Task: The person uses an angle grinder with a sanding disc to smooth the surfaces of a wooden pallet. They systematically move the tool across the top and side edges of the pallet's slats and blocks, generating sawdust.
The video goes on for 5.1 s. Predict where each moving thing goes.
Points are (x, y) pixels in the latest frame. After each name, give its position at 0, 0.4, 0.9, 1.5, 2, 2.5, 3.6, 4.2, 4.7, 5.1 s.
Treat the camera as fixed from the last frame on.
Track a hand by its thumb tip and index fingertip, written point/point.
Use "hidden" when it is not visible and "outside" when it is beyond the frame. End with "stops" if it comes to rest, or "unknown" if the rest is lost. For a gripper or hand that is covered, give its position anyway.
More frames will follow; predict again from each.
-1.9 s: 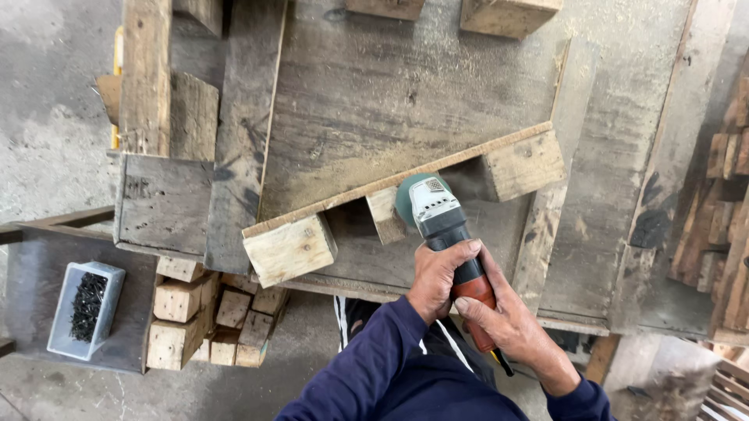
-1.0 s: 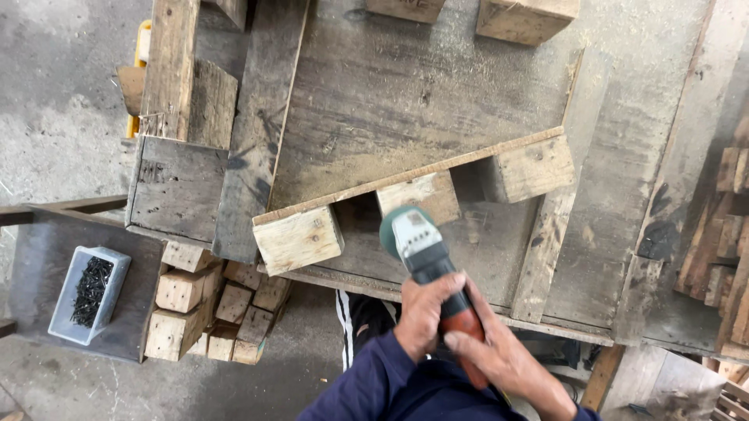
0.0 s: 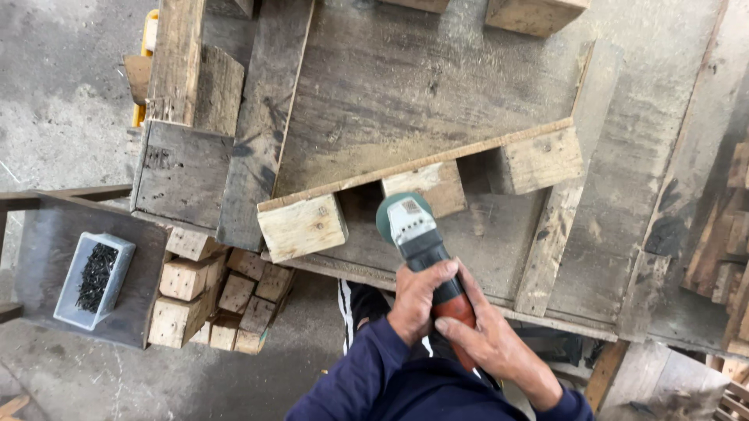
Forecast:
angle grinder with green sanding disc: (434, 271) (435, 277) (442, 291) (464, 282) (490, 270) (450, 290) (445, 275) (479, 254) (489, 248) (455, 269)
left hand: (448, 268)/(448, 266) (451, 274)/(450, 270) (462, 286)/(459, 277) (486, 284)/(481, 278) (516, 274)/(507, 266) (472, 295)/(465, 286) (463, 277)/(462, 270) (501, 259)/(495, 252) (511, 252)/(504, 247) (475, 269)/(471, 263)
right hand: (444, 326)/(460, 268) (445, 332)/(460, 269) (454, 339)/(466, 275) (473, 335)/(486, 277) (490, 322)/(513, 268) (455, 346)/(472, 281) (453, 338)/(475, 268) (479, 308)/(503, 247) (482, 304)/(517, 249) (454, 327)/(479, 261)

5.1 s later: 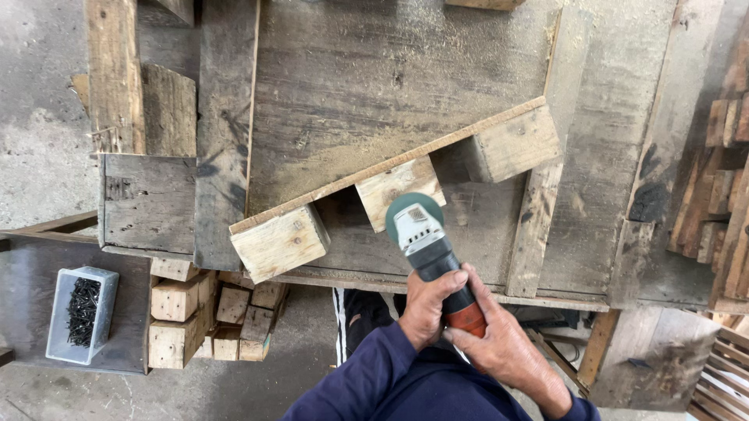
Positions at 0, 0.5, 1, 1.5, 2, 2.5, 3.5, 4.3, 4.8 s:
angle grinder with green sanding disc: (442, 274) (482, 258) (444, 256) (445, 252) (456, 271) (456, 252) (465, 245) (470, 232) (453, 252)
left hand: (461, 275)/(458, 266) (504, 260)/(497, 252) (466, 251)/(458, 249) (465, 251)/(461, 252) (479, 265)/(474, 260) (480, 247)/(475, 247) (490, 239)/(483, 237) (493, 225)/(484, 221) (472, 241)/(469, 239)
right hand: (447, 333)/(467, 260) (480, 313)/(509, 254) (452, 312)/(467, 253) (454, 313)/(473, 257) (465, 321)/(481, 261) (467, 306)/(483, 250) (477, 297)/(493, 244) (480, 285)/(495, 232) (464, 300)/(477, 244)

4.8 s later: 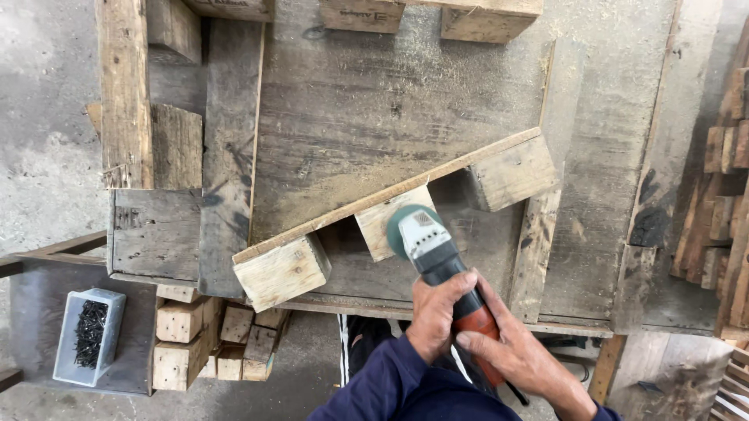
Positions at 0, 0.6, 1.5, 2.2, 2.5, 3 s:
angle grinder with green sanding disc: (449, 282) (449, 273) (477, 311) (454, 316) (502, 298) (519, 252)
left hand: (468, 272)/(465, 269) (472, 272)/(465, 266) (500, 307)/(496, 300) (479, 318)/(470, 304) (528, 302)/(520, 289) (540, 241)/(534, 240)
right hand: (461, 331)/(475, 273) (462, 326)/(478, 271) (489, 365)/(501, 300) (461, 370)/(475, 293) (494, 347)/(520, 282) (523, 292)/(539, 233)

